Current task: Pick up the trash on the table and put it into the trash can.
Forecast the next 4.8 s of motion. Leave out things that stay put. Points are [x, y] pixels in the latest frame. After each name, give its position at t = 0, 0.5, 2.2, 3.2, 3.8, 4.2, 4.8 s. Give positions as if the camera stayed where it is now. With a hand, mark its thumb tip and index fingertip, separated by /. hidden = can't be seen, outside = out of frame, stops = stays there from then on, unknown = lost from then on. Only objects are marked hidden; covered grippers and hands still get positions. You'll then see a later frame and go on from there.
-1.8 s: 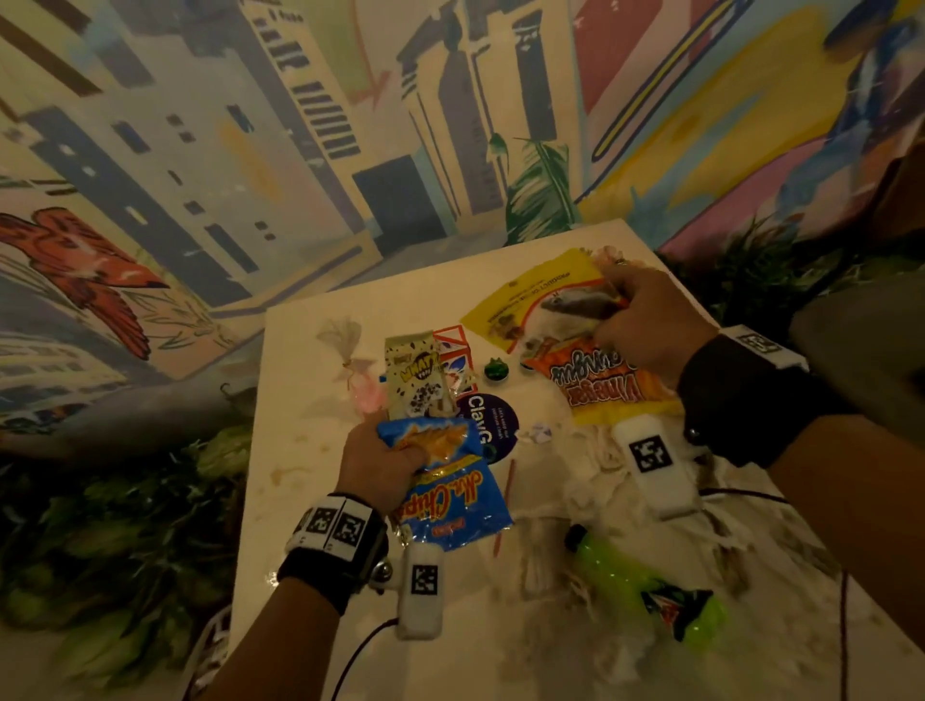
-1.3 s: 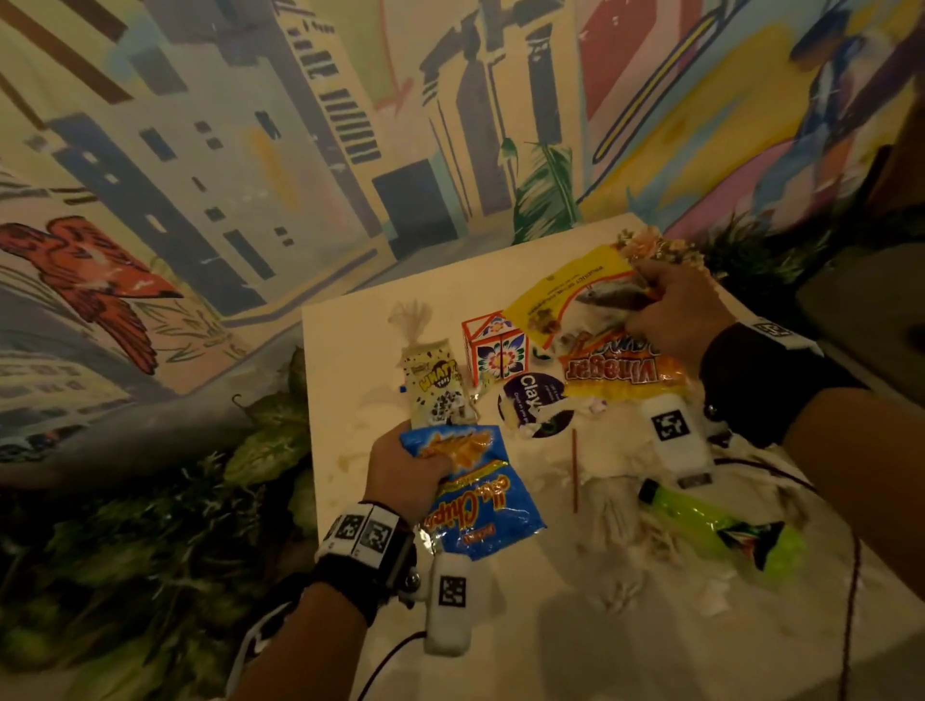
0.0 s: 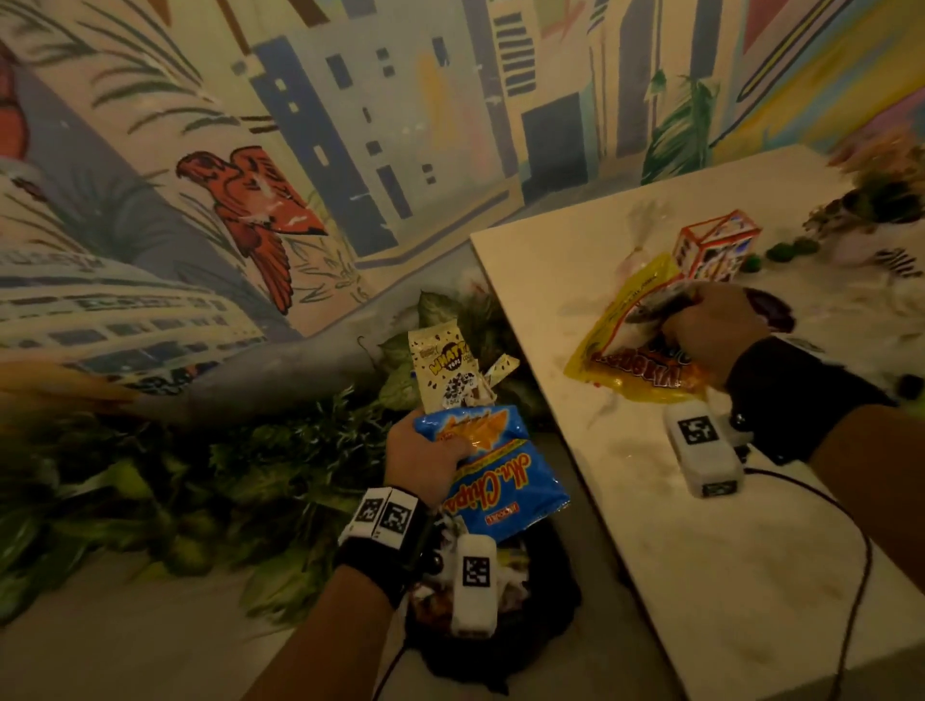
blue chips bag bunched with a pale yellow wrapper: [481, 451] [404, 562] [469, 585] [452, 595] [421, 538] [416, 539] [410, 542]
yellow and orange snack bag: [640, 335] [488, 505] [488, 547] [470, 580] stops
left hand: [471, 447]/[462, 438] [387, 559]/[380, 554] [457, 584]/[443, 579] [456, 572]/[435, 538] [447, 563]/[436, 539] [443, 560]/[432, 534] [401, 548]/[407, 542]
right hand: [669, 329]/[649, 305] [519, 485]/[496, 477] [499, 581]/[502, 557] [482, 614]/[458, 543] [496, 550]/[485, 528] [486, 542]/[482, 531] [488, 631]/[476, 626]

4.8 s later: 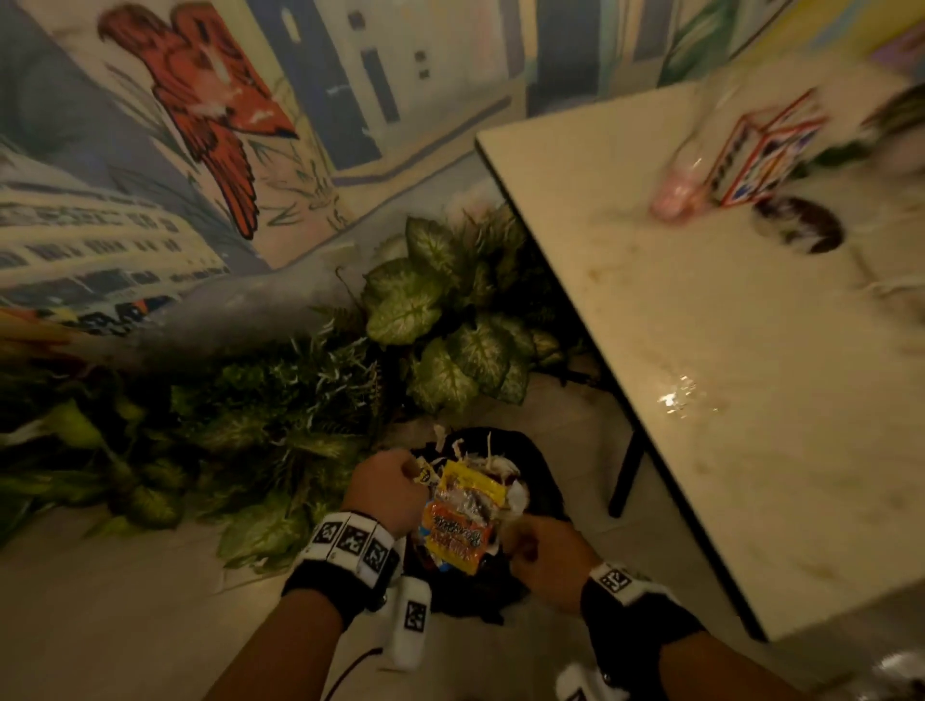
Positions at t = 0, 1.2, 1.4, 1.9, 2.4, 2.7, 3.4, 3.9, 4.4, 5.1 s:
bunch of twisted white tissue strips: hidden outside outside outside outside outside outside [867, 208] [535, 409] [442, 474]
brown-stained crumpled tissue: hidden outside outside outside outside outside outside outside [743, 346] [505, 445]
left hand: [415, 486]/[422, 480] [842, 279]/[815, 261] [852, 268]/[814, 245] outside/[824, 201] outside outside outside [882, 229]/[886, 213] [519, 437]/[513, 430] [422, 493]/[419, 489]
right hand: [518, 567]/[507, 562] outside outside outside outside outside outside outside [672, 296]/[730, 301] [510, 437]/[508, 444]

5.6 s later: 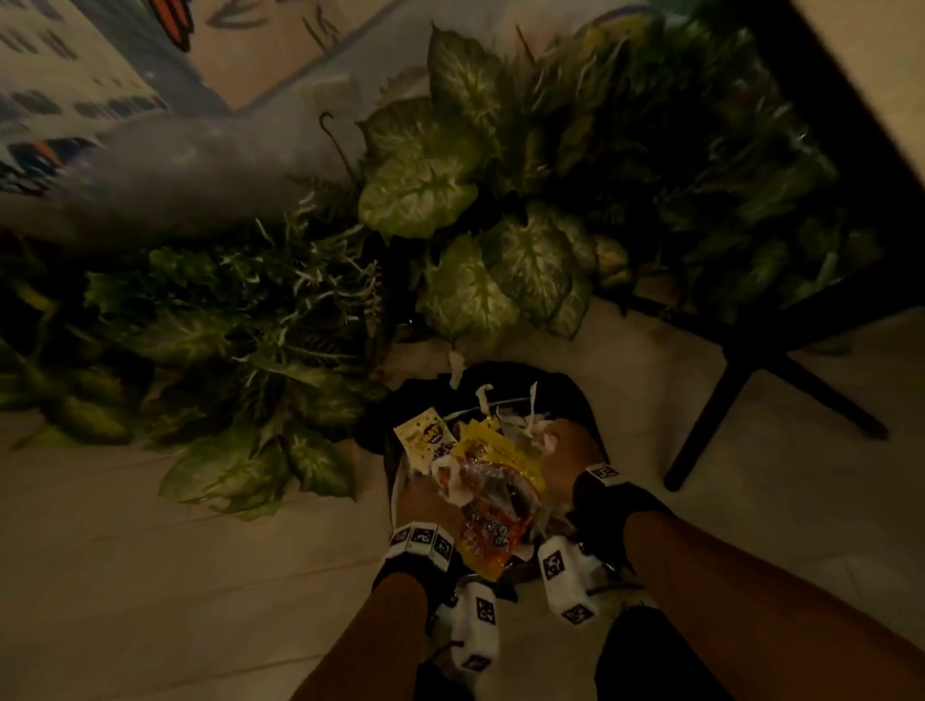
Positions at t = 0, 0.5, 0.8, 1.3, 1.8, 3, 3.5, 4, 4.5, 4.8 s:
bunch of twisted white tissue strips: [449, 480] [435, 465] [436, 478] hidden hidden hidden hidden hidden hidden hidden
left hand: [441, 501]/[447, 502] [464, 494]/[461, 485] [461, 511]/[442, 475] [544, 542]/[541, 531] unknown
right hand: [551, 450]/[541, 443] [503, 439]/[499, 420] [532, 456]/[525, 425] [769, 563]/[696, 542] unknown

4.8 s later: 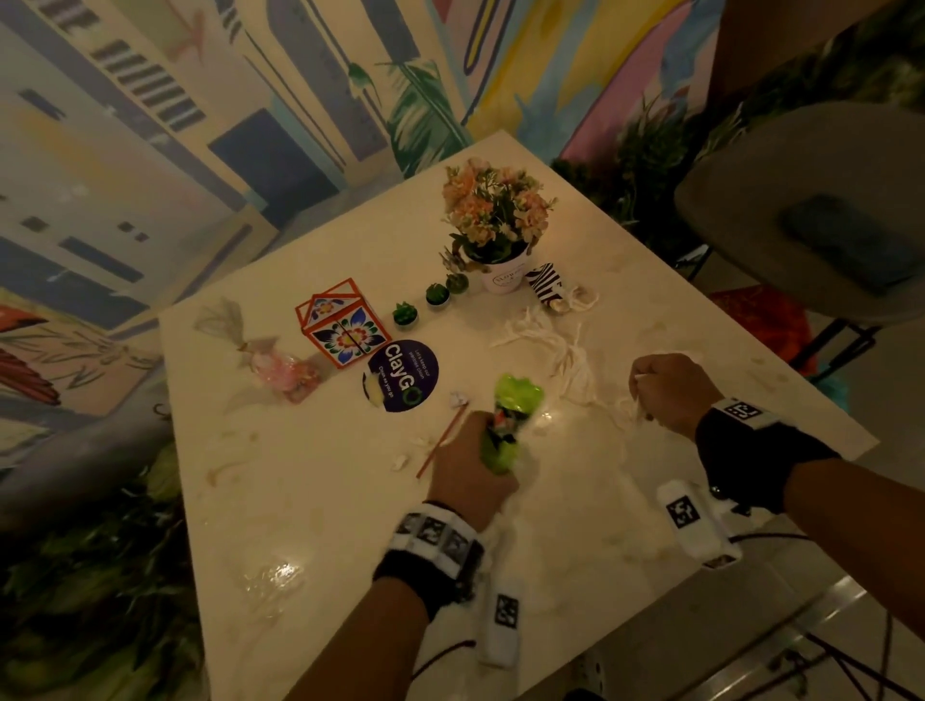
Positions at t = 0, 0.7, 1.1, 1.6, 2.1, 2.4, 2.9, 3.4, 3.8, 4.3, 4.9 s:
green plastic bottle: [507, 425] [142, 561] [29, 658] [142, 665] [223, 640] [226, 638] [224, 668] stops
white tissue strip: [636, 397] [338, 518] [110, 678] [173, 682] [282, 594] [291, 594] [301, 590] [301, 590] hidden hidden hidden
left hand: [514, 469]/[511, 438] [171, 598]/[136, 566] outside outside/[119, 643] [241, 654]/[216, 627] [259, 648]/[228, 624] [192, 689]/[183, 649] [81, 683]/[80, 676] [206, 603]/[208, 588] [294, 513]/[292, 495] [444, 399]/[429, 379]
right hand: [644, 388]/[633, 403] [309, 477]/[328, 495] [95, 631]/[101, 663] [172, 657]/[160, 675] [270, 602]/[279, 595] [277, 604]/[288, 591] [246, 629]/[254, 623] outside [395, 591]/[386, 582] [504, 469]/[494, 463] [610, 322]/[607, 317]

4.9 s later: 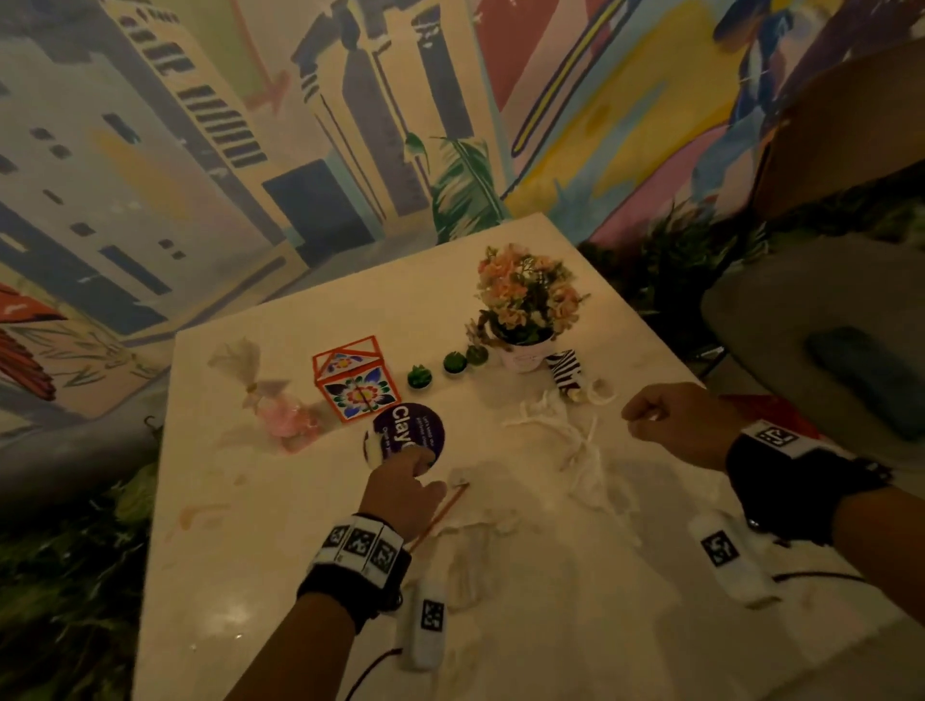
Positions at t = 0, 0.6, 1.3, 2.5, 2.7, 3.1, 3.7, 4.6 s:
zebra-striped wrapper with tissue scrap: [564, 370] [562, 369] [567, 365] [503, 483] [501, 481] [553, 438] [523, 419] [491, 466]
long twisted white tissue: [578, 448] [582, 454] [490, 442] [376, 476] [350, 514] [381, 521] hidden hidden
thin red straw: [441, 513] [441, 513] [441, 513] [441, 513] [441, 513] [441, 513] [441, 513] [403, 596]
left hand: [443, 480]/[430, 453] [618, 481]/[559, 391] [485, 438]/[495, 434] [363, 480]/[380, 473] [334, 522]/[357, 511] [362, 548]/[382, 508] [371, 532]/[375, 531] [355, 581]/[366, 567]
right hand: [627, 430]/[625, 424] [607, 418]/[559, 368] [584, 386]/[566, 386] [515, 545]/[500, 514] [516, 528]/[507, 531] [538, 492]/[540, 490] [511, 474]/[506, 480] [471, 525]/[460, 533]

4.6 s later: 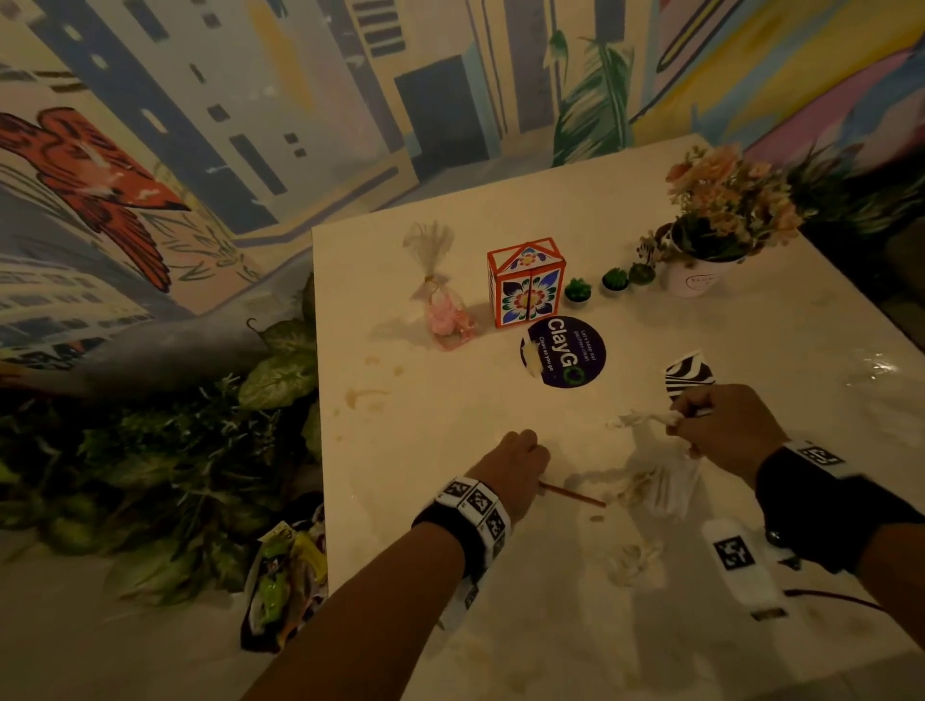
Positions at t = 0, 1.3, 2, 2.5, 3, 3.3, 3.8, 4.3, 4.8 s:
zebra-striped wrapper with tissue scrap: [688, 379] [283, 488] [337, 565] [337, 539] [337, 539] hidden hidden hidden hidden
long twisted white tissue: hidden [190, 619] [248, 628] [275, 604] [236, 609] hidden hidden hidden hidden
thin red straw: [571, 494] [212, 559] [273, 566] hidden hidden hidden hidden hidden hidden
small white tissue wad: [882, 373] [882, 373] [882, 373] [882, 373] [882, 373] [882, 373] [882, 373] [882, 373] [916, 427]
small stained tissue scrap: [634, 564] [634, 564] [634, 564] [634, 564] [634, 564] [634, 564] [634, 564] [634, 564] [649, 547]
left hand: [532, 473]/[538, 463] [189, 596]/[195, 602] [247, 589]/[252, 592] [263, 591]/[265, 576] [218, 586]/[216, 595] [288, 545]/[290, 546] [489, 559]/[486, 542] [643, 564]/[612, 461] [671, 573]/[600, 464]
right hand: [674, 431]/[672, 434] [257, 554]/[248, 559] [310, 594]/[317, 571] [310, 564]/[329, 538] [210, 622]/[215, 602] [454, 605]/[445, 595] [745, 582]/[734, 574] [869, 525]/[859, 511] outside/[914, 416]

